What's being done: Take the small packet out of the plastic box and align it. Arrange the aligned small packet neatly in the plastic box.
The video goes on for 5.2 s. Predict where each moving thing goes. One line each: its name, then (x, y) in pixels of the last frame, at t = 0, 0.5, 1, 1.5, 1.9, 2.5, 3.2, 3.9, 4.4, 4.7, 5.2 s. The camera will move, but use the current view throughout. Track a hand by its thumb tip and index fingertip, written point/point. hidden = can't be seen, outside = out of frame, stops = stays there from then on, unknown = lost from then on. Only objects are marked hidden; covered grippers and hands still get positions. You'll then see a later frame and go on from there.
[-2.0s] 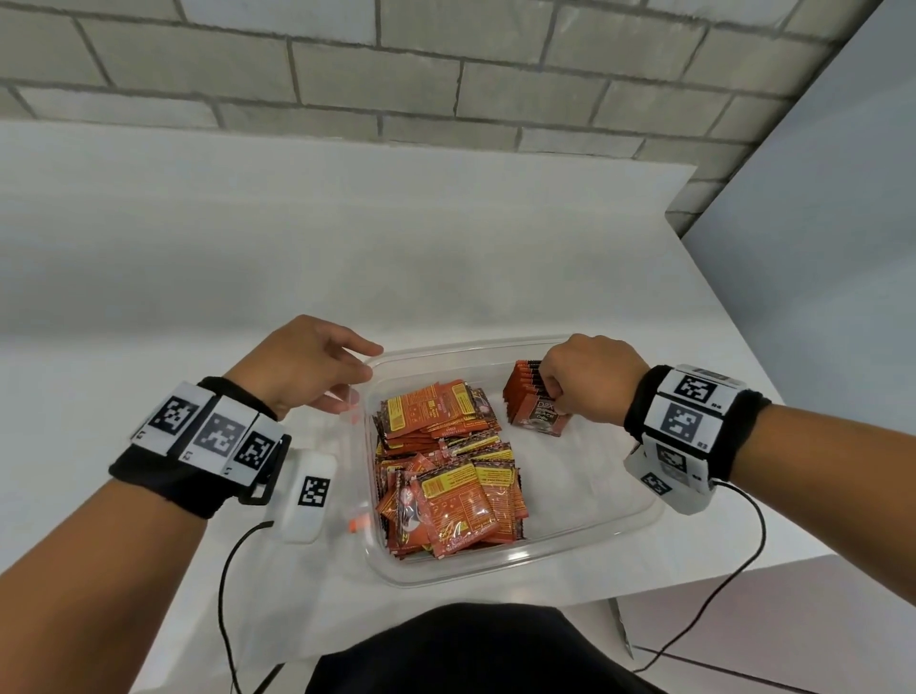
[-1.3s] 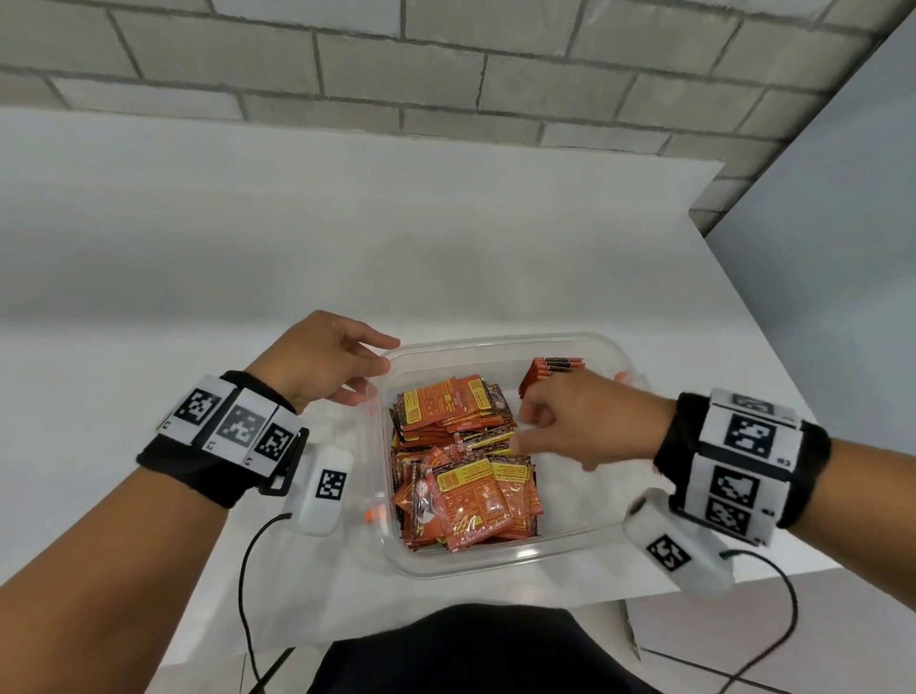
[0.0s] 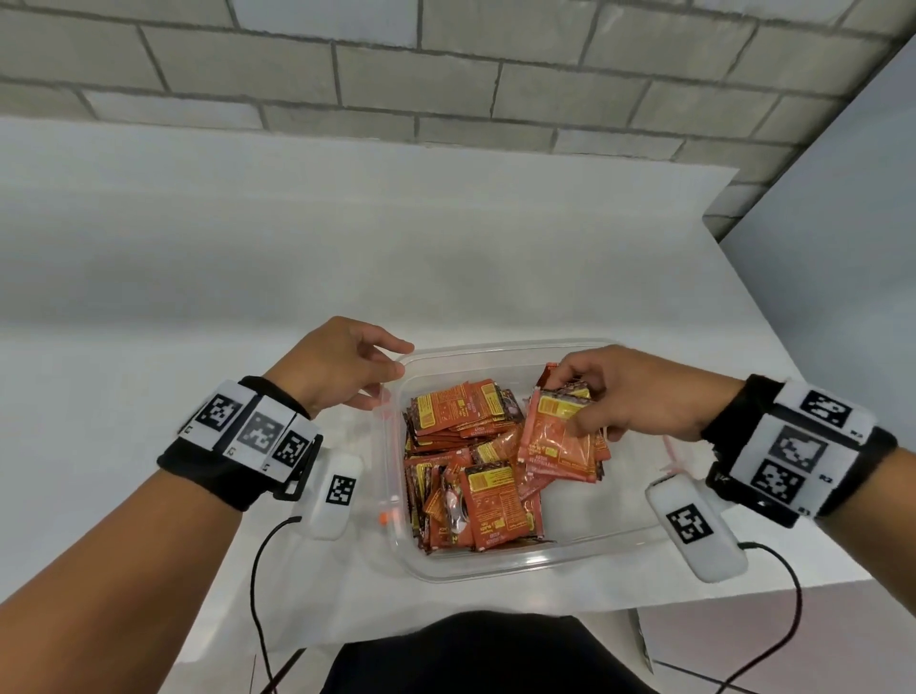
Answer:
stack of orange coffee packets: (561, 434) (497, 338) (327, 354) (356, 371) (356, 373) (355, 375) (333, 369) (331, 353) (393, 355) (455, 351) (438, 308)
small bunch of orange coffee packets: (494, 505) (494, 505) (494, 505) (494, 505) (494, 505) (494, 505) (502, 511) (468, 525) (504, 440) (540, 402) (554, 361)
left hand: (404, 369)/(412, 350) (540, 348)/(550, 337) (346, 360)/(356, 347) (367, 379)/(384, 363) (367, 382)/(383, 362) (365, 384)/(384, 364) (344, 373)/(360, 358) (340, 355)/(361, 336) (416, 354)/(425, 337) (503, 364)/(509, 333) (480, 330)/(483, 299)
right hand: (564, 431)/(542, 397) (506, 348)/(489, 290) (517, 402)/(530, 411) (485, 404)/(495, 428) (475, 378)/(487, 409) (460, 379)/(468, 405) (493, 485)/(453, 440) (479, 501)/(481, 487) (497, 389)/(501, 388) (509, 354)/(508, 344) (519, 352)/(510, 359)

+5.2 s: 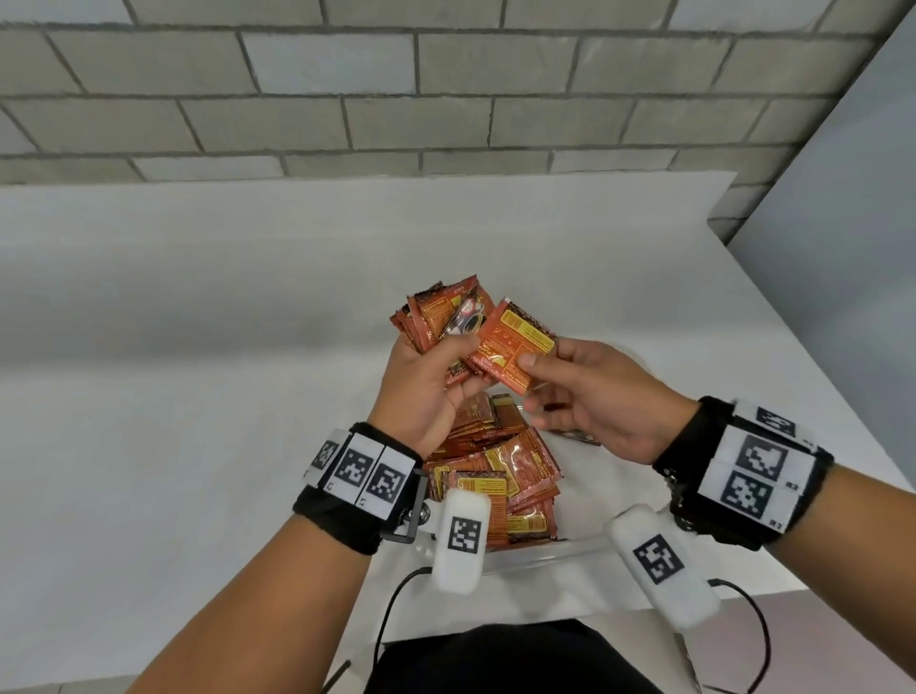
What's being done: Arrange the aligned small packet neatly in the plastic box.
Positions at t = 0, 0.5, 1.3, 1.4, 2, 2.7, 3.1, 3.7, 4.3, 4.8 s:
stack of orange coffee packets: (441, 321) (475, 345) (501, 339) (506, 337) (514, 340) (520, 340) (531, 326) (520, 338) (539, 330) (522, 340)
small bunch of orange coffee packets: (512, 345) (538, 359) (554, 336) (563, 328) (564, 329) (566, 321) (580, 287) (567, 318) (559, 324) hidden
left hand: (480, 338)/(482, 311) (520, 374)/(524, 342) (511, 341)/(520, 322) (500, 340)/(515, 322) (505, 353)/(513, 327) (505, 359)/(514, 331) (509, 351)/(512, 341) (484, 336)/(505, 324) (540, 317)/(555, 305) (548, 334)/(562, 326)
right hand: (517, 356)/(511, 364) (541, 351)/(526, 348) (559, 339)/(555, 323) (569, 330)/(560, 312) (563, 335)/(540, 317) (563, 326)/(542, 305) (580, 297)/(545, 278) (560, 325)/(537, 305) (553, 329)/(525, 306) (526, 347)/(550, 256)

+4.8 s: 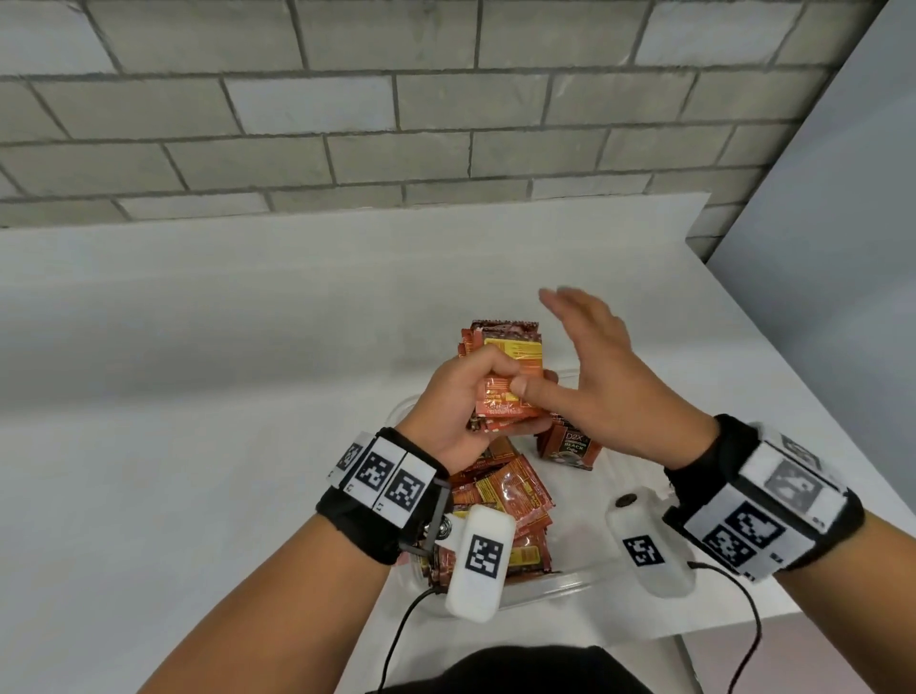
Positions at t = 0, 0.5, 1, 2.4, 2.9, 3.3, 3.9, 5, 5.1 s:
stack of orange coffee packets: (505, 372) (517, 387) (529, 371) (497, 370) (503, 382) (458, 360) (462, 365) (477, 369) (483, 378)
orange coffee packet: hidden hidden hidden (522, 363) (541, 388) (578, 443) (572, 445) stops
orange coffee packet: hidden hidden hidden hidden hidden (467, 362) (468, 368) (483, 372) (492, 379)
left hand: (529, 367)/(543, 357) (554, 384)/(557, 360) (520, 334)/(557, 346) (511, 344)/(529, 327) (533, 392)/(540, 339) (477, 346)/(484, 333) (481, 351)/(491, 342) (494, 362)/(504, 348) (503, 370)/(511, 353)
right hand: (509, 380)/(529, 289) (491, 458)/(485, 320) (501, 436)/(505, 317) (527, 409)/(527, 382) (548, 371)/(542, 338) (598, 437)/(598, 434) (596, 436)/(598, 441) (587, 430)/(598, 419) (568, 400)/(585, 385)

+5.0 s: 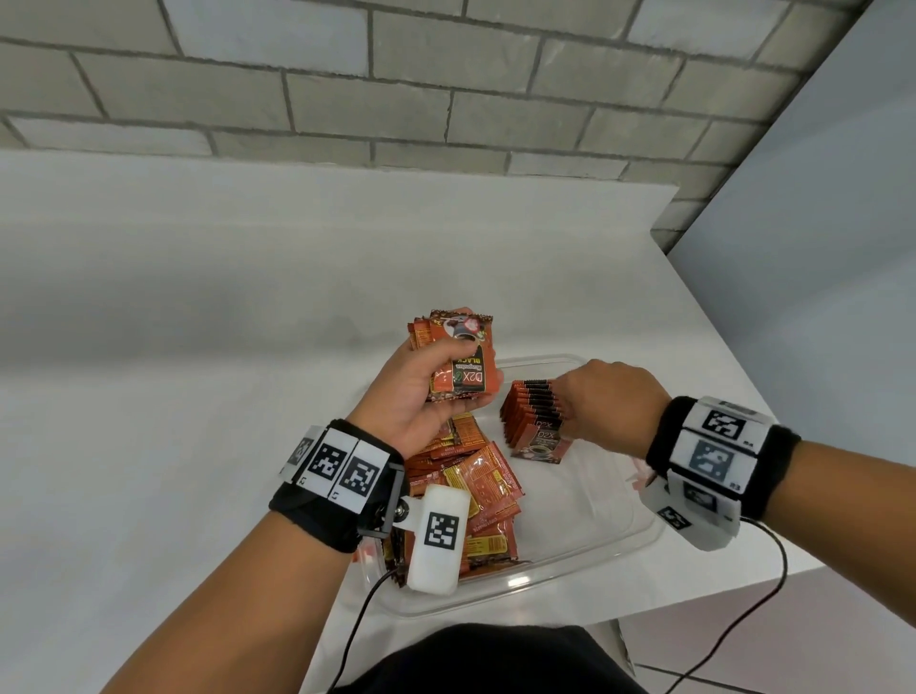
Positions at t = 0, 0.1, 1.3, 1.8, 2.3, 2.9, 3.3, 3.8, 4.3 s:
stack of orange coffee packets: (455, 353) (461, 363) (479, 355) (474, 346) (465, 359) (463, 352) (460, 351) (464, 355) (470, 357)
orange coffee packet: (462, 356) (472, 365) (543, 379) (515, 368) (552, 381) (544, 446) (537, 445) (539, 446) (548, 450)
left hand: (476, 347)/(484, 332) (485, 356)/(492, 337) (521, 362)/(514, 312) (514, 345)/(513, 301) (496, 332)/(497, 314) (482, 322)/(491, 308) (480, 320)/(487, 305) (482, 323)/(489, 309) (493, 340)/(502, 315)
right hand: (559, 419)/(571, 408) (545, 388)/(562, 374) (533, 340)/(537, 336) (514, 376)/(510, 342) (566, 366)/(556, 367) (572, 431)/(572, 441) (562, 429)/(563, 432) (559, 439)/(561, 431) (540, 408)/(554, 402)

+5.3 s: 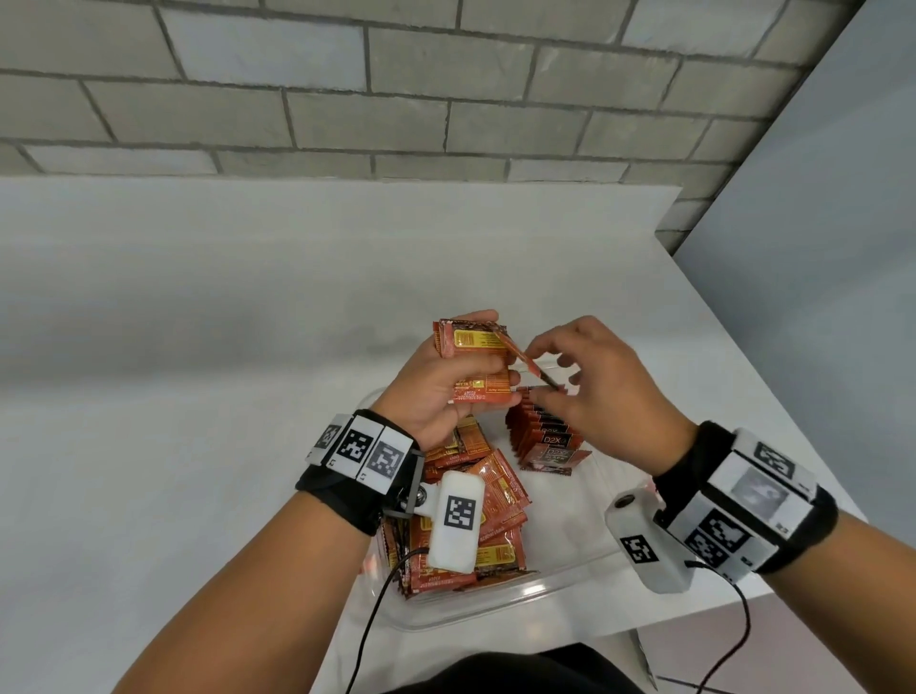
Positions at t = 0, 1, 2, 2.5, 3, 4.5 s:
stack of orange coffee packets: (475, 361) (457, 350) (457, 351) (459, 351) (460, 352) (478, 372)
orange coffee packet: (527, 363) (518, 366) (547, 454) (547, 461) (545, 461) (556, 459)
orange coffee packet: hidden hidden (460, 358) (461, 358) (462, 358) (515, 380)
left hand: (503, 359)/(506, 319) (497, 356)/(490, 302) (480, 335)/(478, 303) (482, 336)/(480, 305) (482, 336)/(480, 305) (506, 343)/(517, 345)
right hand: (529, 389)/(521, 358) (530, 368)/(531, 355) (567, 437)/(564, 441) (558, 436)/(563, 442) (557, 437)/(555, 443) (545, 367)/(546, 365)

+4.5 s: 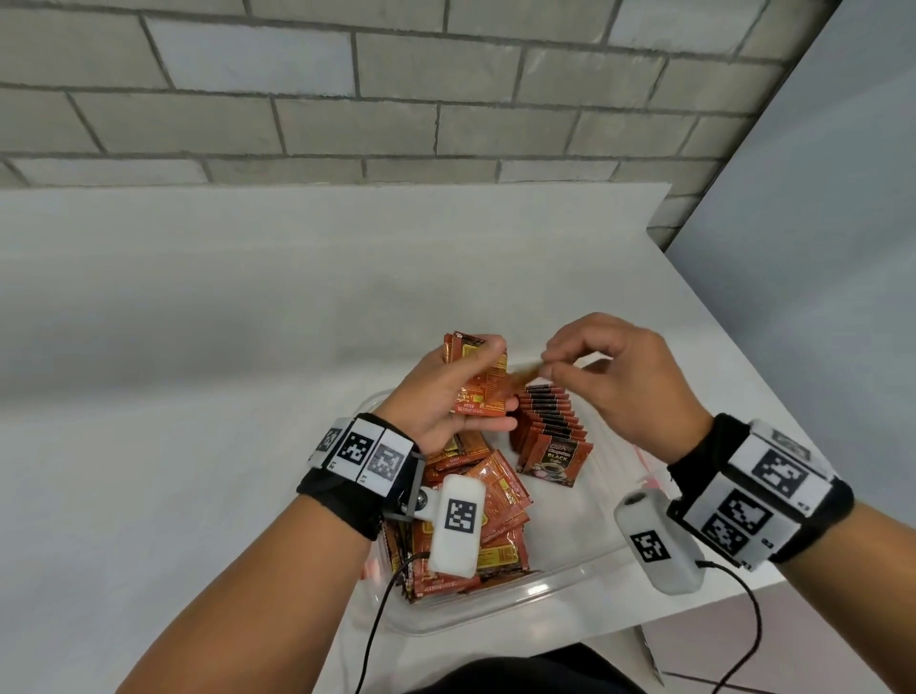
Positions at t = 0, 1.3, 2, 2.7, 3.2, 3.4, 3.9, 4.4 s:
stack of orange coffee packets: (475, 373) (465, 360) (466, 360) (467, 361) (483, 373) (474, 369) (461, 357) (472, 362)
orange coffee packet: (512, 381) (561, 466) (551, 465) (553, 465) (561, 469) stops
orange coffee packet: hidden (471, 363) (472, 362) (473, 364) (505, 384) (508, 371) (508, 364) (545, 403)
left hand: (503, 343)/(514, 346) (495, 341)/(492, 328) (494, 338)/(493, 332) (494, 338)/(493, 329) (514, 369)/(515, 341) (504, 341)/(519, 346) (495, 353)/(501, 338) (491, 329)/(506, 335)
right hand: (542, 366)/(543, 365) (589, 457)/(587, 461) (575, 447)/(575, 447) (567, 456)/(566, 432) (510, 357)/(509, 319) (515, 351)/(517, 331) (521, 385)/(523, 366) (555, 393)/(545, 380)

